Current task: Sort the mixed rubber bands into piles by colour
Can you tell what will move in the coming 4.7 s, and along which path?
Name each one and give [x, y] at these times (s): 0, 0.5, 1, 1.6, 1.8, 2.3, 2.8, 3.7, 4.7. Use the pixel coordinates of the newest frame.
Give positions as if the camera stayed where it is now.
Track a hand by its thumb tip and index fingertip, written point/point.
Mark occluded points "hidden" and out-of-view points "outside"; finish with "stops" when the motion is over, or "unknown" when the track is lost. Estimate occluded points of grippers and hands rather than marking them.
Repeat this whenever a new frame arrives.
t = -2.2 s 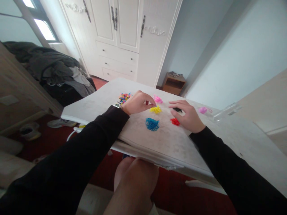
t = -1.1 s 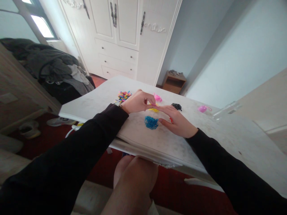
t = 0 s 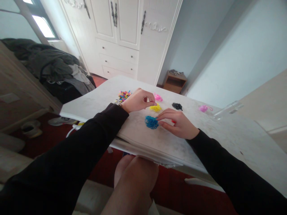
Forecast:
pink rubber band: hidden [153, 99] [151, 95] [157, 91] [157, 94] hidden hidden hidden hidden
left hand: [157, 104]/[153, 105] [154, 100]/[153, 101] [149, 96]/[152, 97] [156, 89]/[154, 94] [157, 91]/[157, 94] [128, 89]/[132, 87] [128, 93]/[130, 92] unknown
right hand: [159, 123]/[155, 124] [162, 118]/[160, 121] [160, 122]/[157, 125] [161, 121]/[159, 124] [161, 120]/[159, 124] [165, 118]/[163, 123] [167, 118]/[165, 123] [166, 120]/[164, 125] [165, 121]/[164, 126]

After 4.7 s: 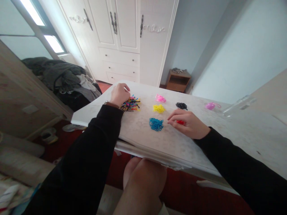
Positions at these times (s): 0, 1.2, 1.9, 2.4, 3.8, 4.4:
left hand: [127, 96]/[130, 93] [131, 94]/[133, 92] [130, 96]/[132, 95] [129, 91]/[131, 88] [158, 93]/[158, 92] [156, 95]/[158, 94]

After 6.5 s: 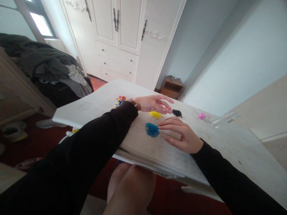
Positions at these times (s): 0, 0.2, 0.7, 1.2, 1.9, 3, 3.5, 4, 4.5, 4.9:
left hand: [166, 112]/[173, 104] [166, 113]/[173, 105] [165, 116]/[172, 109] [167, 114]/[173, 109] [170, 109]/[173, 107] [170, 108]/[173, 107] [169, 105]/[171, 103] [121, 89]/[120, 89] [122, 100]/[122, 100] [122, 97]/[122, 98]
right hand: [164, 137]/[157, 130] [164, 136]/[157, 131] [169, 125]/[163, 119] [174, 121]/[168, 120] [181, 113]/[183, 123] [175, 118]/[176, 124] [176, 117]/[179, 124] [176, 118]/[176, 124] stops

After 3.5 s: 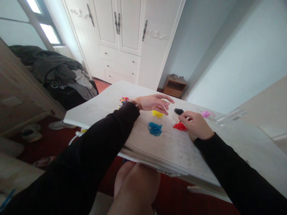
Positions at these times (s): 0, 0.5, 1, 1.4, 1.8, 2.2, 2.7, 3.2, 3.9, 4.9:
left hand: [171, 104]/[173, 102] [124, 90]/[123, 90] [125, 101]/[125, 101] [125, 98]/[125, 99] [125, 97]/[127, 96] [126, 95]/[126, 96] [125, 96]/[127, 94] [128, 97]/[125, 96] [127, 98]/[125, 98] [129, 97]/[125, 95]
right hand: [178, 116]/[181, 123] [178, 117]/[179, 122] [177, 118]/[178, 123] [177, 118]/[177, 124] [176, 119]/[177, 124] stops

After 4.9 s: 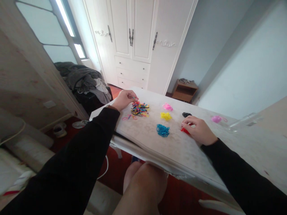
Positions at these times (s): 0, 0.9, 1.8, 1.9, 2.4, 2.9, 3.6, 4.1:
blue rubber band: hidden [183, 108] [186, 113] [186, 113] [167, 127] hidden hidden hidden
yellow rubber band: hidden hidden [182, 112] [181, 113] [180, 110] [180, 115] [170, 109] hidden
left hand: [140, 101]/[136, 99] [184, 109]/[183, 109] [183, 116]/[182, 116] [182, 115]/[181, 116] [180, 113]/[182, 114] [184, 121]/[184, 114] [173, 113]/[171, 110] [174, 111]/[169, 112]
right hand: [182, 123]/[183, 128] [188, 116]/[187, 118] [189, 114]/[189, 117] [189, 115]/[189, 117] [169, 131]/[169, 129] [183, 119]/[181, 117] [185, 118]/[185, 119] [185, 118]/[185, 119]

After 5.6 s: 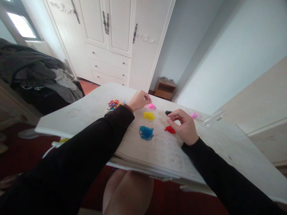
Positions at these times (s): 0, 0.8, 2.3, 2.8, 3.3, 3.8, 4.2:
blue rubber band: hidden hidden hidden hidden [143, 100] [149, 119] [150, 124]
left hand: [151, 103]/[150, 102] [129, 99]/[127, 101] [128, 101]/[126, 103] [127, 105]/[127, 105] [145, 100]/[144, 101] [148, 123]/[149, 118] [148, 127]/[150, 121]
right hand: [168, 120]/[168, 118] [168, 121]/[167, 121] [168, 122]/[167, 123] [167, 122]/[167, 124] stops

